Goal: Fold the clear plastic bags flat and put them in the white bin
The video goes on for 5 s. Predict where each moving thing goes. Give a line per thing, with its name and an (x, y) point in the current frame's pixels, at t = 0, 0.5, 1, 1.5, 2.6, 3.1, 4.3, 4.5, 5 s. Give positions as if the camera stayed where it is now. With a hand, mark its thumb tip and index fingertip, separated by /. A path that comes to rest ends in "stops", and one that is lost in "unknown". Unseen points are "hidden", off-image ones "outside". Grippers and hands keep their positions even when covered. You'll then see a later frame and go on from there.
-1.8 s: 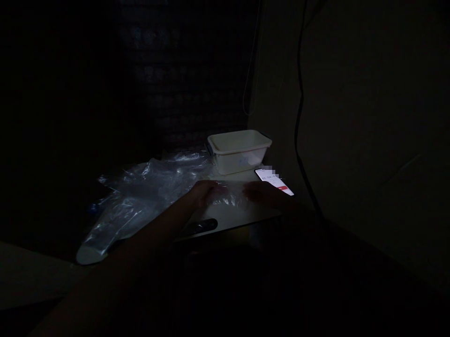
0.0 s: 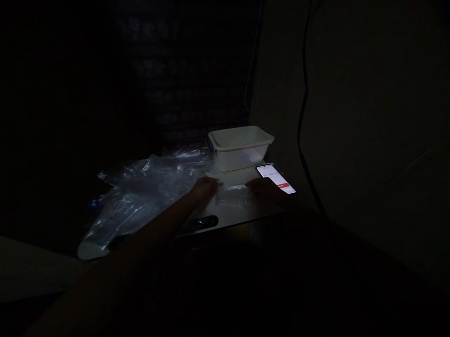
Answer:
clear plastic bag: (232, 194) (235, 194) (225, 198) (225, 201) (230, 194) (233, 194) (230, 196) stops
left hand: (219, 184)/(218, 181) (221, 198)/(224, 187) stops
right hand: (250, 188)/(247, 187) (252, 185)/(245, 179) (225, 196)/(224, 186) (219, 198)/(219, 189) (243, 197)/(239, 189) (249, 192)/(248, 183) unknown

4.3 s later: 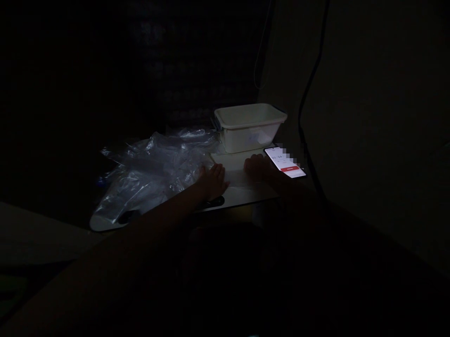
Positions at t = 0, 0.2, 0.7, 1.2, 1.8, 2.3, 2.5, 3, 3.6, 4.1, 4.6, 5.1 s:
clear plastic bag: (236, 177) (236, 177) (235, 178) (235, 179) (236, 176) (232, 177) (237, 168) (236, 162) (235, 158) (236, 160) (237, 168) (237, 169)

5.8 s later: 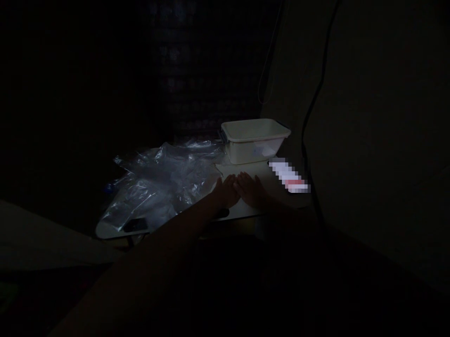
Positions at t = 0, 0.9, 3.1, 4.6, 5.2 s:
clear plastic bag: (238, 188) (238, 189) (243, 181) (261, 141) (262, 112)
left hand: (241, 192)/(239, 179) (240, 192)/(238, 179) (234, 176)/(231, 170) (230, 136)/(227, 144) (234, 151)/(229, 149)
right hand: (236, 187)/(236, 180) (235, 187)/(235, 180) (250, 175)/(247, 177) (271, 150)/(268, 155) (271, 124)/(272, 128)

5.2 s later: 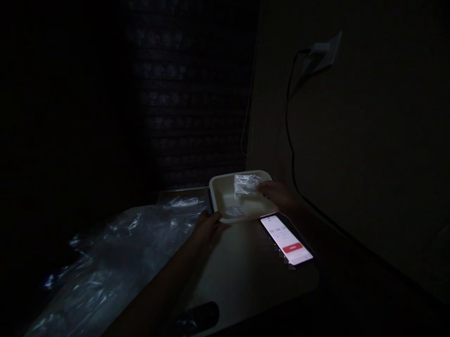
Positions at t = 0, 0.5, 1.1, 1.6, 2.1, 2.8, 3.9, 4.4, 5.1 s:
clear plastic bag: (246, 184) (240, 200) (234, 213) hidden hidden hidden hidden hidden hidden
clear plastic bag: hidden hidden hidden hidden (200, 241) (223, 241) (243, 251) (239, 254) (249, 254)
left hand: (223, 215)/(218, 212) (227, 225)/(224, 216) (223, 221)/(221, 213) (217, 197)/(215, 199) (199, 217)/(202, 219) (217, 234)/(218, 238) (237, 238)/(236, 231) (219, 230)/(219, 228) (232, 253)/(229, 252)

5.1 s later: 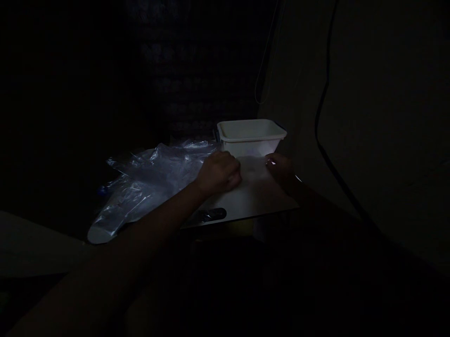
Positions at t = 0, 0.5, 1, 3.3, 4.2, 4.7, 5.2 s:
clear plastic bag: (252, 181) (248, 185) (246, 183) (241, 193) (240, 190) (240, 189) (237, 186)
left hand: (238, 173)/(235, 174) (233, 180)/(236, 174) (248, 203)/(243, 186) (241, 173)/(244, 176) unknown
right hand: (269, 163)/(262, 160) (271, 168)/(263, 159) (270, 169)/(264, 162) (254, 184)/(247, 168) (251, 184)/(245, 170) (244, 189)/(243, 177) (244, 179)/(241, 173)

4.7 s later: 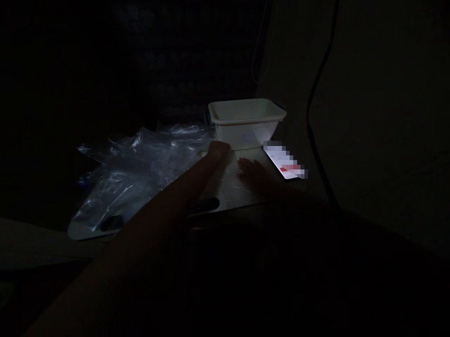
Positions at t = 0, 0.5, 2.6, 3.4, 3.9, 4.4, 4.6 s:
clear plastic bag: (233, 178) (231, 174) (231, 172) (227, 171) (220, 174) stops
right hand: (238, 177)/(237, 165) (238, 166)/(235, 160) (262, 157)/(251, 160) (247, 161)/(240, 161) (235, 176)/(227, 175) stops

